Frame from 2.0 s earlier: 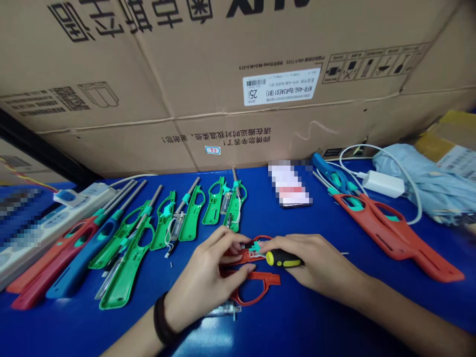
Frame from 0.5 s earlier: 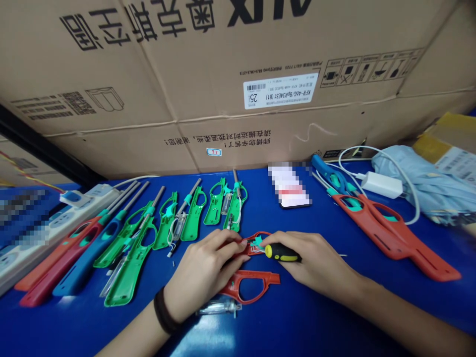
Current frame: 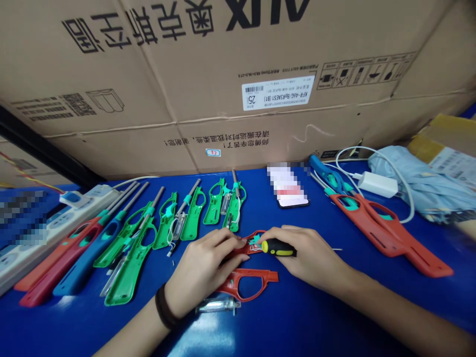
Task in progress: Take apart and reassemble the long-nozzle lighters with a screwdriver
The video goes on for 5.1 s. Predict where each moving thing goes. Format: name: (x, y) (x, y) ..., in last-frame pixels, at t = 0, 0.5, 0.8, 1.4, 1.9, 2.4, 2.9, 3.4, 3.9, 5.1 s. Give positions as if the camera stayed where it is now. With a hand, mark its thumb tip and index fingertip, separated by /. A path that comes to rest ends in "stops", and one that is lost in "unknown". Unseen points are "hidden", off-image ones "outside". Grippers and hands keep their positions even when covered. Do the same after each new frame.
black and yellow screwdriver: (283, 249) (279, 228) (274, 224) (271, 223) (271, 222) (280, 218) (304, 235) (307, 235) (297, 239) (316, 225)
left hand: (244, 255)/(246, 249) (245, 254)/(247, 239) (246, 255)/(247, 240) (243, 258)/(250, 249) (244, 258)/(251, 248) (244, 257)/(252, 247) (246, 258)/(253, 247) (246, 259)/(255, 251) stops
right hand: (280, 249)/(258, 243) (263, 243)/(261, 235) (263, 243)/(259, 234) (260, 246)/(262, 234) (260, 246)/(261, 235) (263, 242)/(267, 231) (289, 248)/(293, 241) (303, 243)/(294, 241) (291, 245)/(280, 242) (301, 235)/(296, 230)

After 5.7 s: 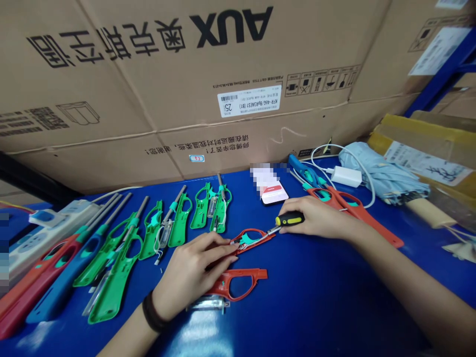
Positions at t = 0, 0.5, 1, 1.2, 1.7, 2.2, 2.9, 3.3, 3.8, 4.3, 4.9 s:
black and yellow screwdriver: (294, 218) (294, 220) (289, 222) (287, 220) (275, 211) (287, 224) (298, 252) stops
left hand: (233, 258)/(240, 249) (233, 258)/(240, 247) (234, 258)/(241, 247) (233, 258)/(240, 248) (233, 258)/(240, 249) (233, 260)/(236, 246) (233, 258)/(236, 247) (233, 257)/(237, 247) (232, 257)/(237, 247) (229, 255)/(236, 235) (226, 252)/(230, 229)
right hand: (281, 231)/(281, 224) (279, 233)/(280, 229) (275, 233)/(274, 230) (272, 234)/(276, 230) (270, 236)/(273, 229) (272, 241)/(269, 228) (276, 230)/(274, 230) (273, 233)/(271, 232) (272, 231)/(266, 230) (272, 230)/(268, 231) (270, 227)/(272, 228)

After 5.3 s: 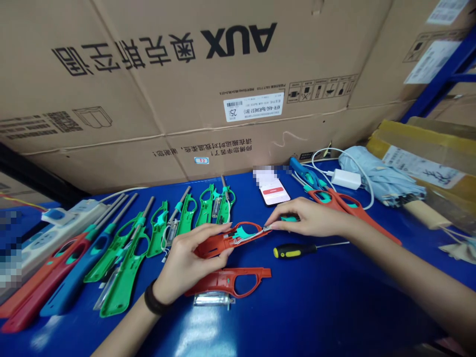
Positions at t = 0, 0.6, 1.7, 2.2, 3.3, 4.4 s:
red lighter body with nozzle and teal trigger: (242, 235) (244, 237) (230, 243) (219, 248) (242, 235) (270, 210)
red lighter cover half: (234, 280) (234, 280) (234, 280) (234, 280) (241, 253) (238, 252)
left hand: (231, 250)/(233, 227) (233, 254)/(239, 229) (235, 253)/(227, 234) (234, 249)/(227, 241) (234, 250)/(237, 229) (244, 272)/(248, 262)
right hand: (272, 229)/(268, 230) (275, 234)/(278, 235) (255, 241)/(259, 242) (244, 248)/(249, 248) (264, 232)/(269, 235) (294, 210)/(299, 216)

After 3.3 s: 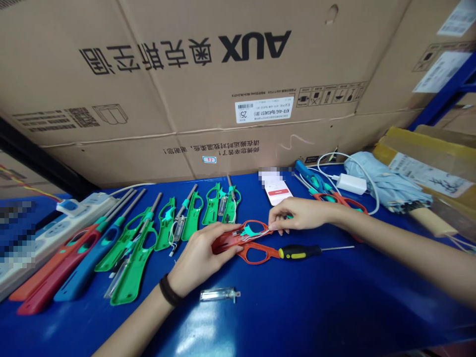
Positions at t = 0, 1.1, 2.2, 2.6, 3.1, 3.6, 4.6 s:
red lighter body with nozzle and teal trigger: (248, 233) (277, 210) (258, 242) stops
red lighter cover half: (247, 251) (243, 249) (249, 263) (240, 268) stops
clear lighter fuel tank: (219, 295) (219, 295) (219, 295) (219, 295) (219, 301) (219, 287) (226, 253)
left hand: (240, 247)/(243, 227) (250, 269)/(253, 260) (254, 269)/(267, 251) (240, 254)/(254, 247) (222, 310)/(221, 297) (224, 294)/(223, 286) (227, 256)/(231, 249)
right hand: (270, 231)/(274, 235) (300, 211)/(305, 218) (277, 237)/(276, 236) (276, 241)/(276, 237) (270, 234)/(271, 232) (256, 246)/(255, 246) (253, 248)/(251, 247)

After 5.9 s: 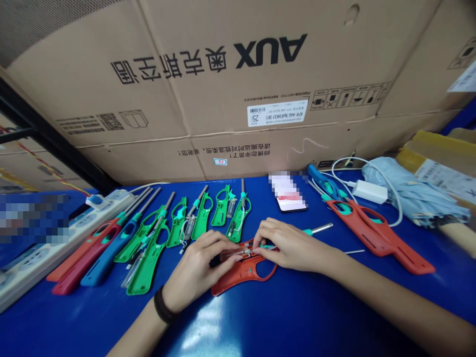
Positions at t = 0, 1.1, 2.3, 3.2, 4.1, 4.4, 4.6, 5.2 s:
red lighter cover half: (245, 271) (245, 271) (245, 271) (242, 289) (258, 235) (257, 240) (255, 242) (255, 245)
left hand: (237, 257)/(242, 250) (240, 256)/(249, 247) (233, 247)/(240, 246) (222, 309)/(229, 309) (245, 241)/(243, 236) (243, 256)/(244, 241) (244, 258)/(243, 241) (243, 262)/(239, 243)
right hand: (258, 250)/(258, 250) (258, 247)/(256, 251) (252, 249)/(248, 246) (294, 251)/(301, 251) (283, 246)/(271, 222) (282, 246)/(272, 228) (281, 247)/(272, 231) (279, 249)/(271, 233)

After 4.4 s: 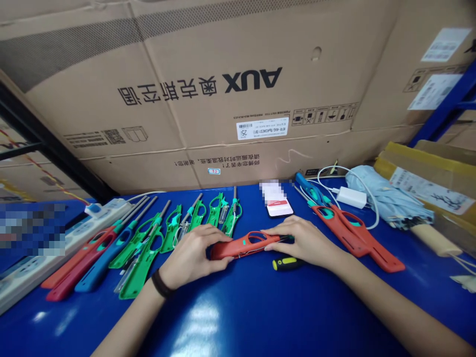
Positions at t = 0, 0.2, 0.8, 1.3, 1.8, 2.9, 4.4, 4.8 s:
right hand: (268, 249)/(260, 233) (267, 251)/(260, 235) (266, 252)/(259, 238) (266, 250)/(260, 239) (266, 251)/(261, 242) (270, 253)/(262, 243) (279, 240)/(276, 238) (278, 242)/(275, 241)

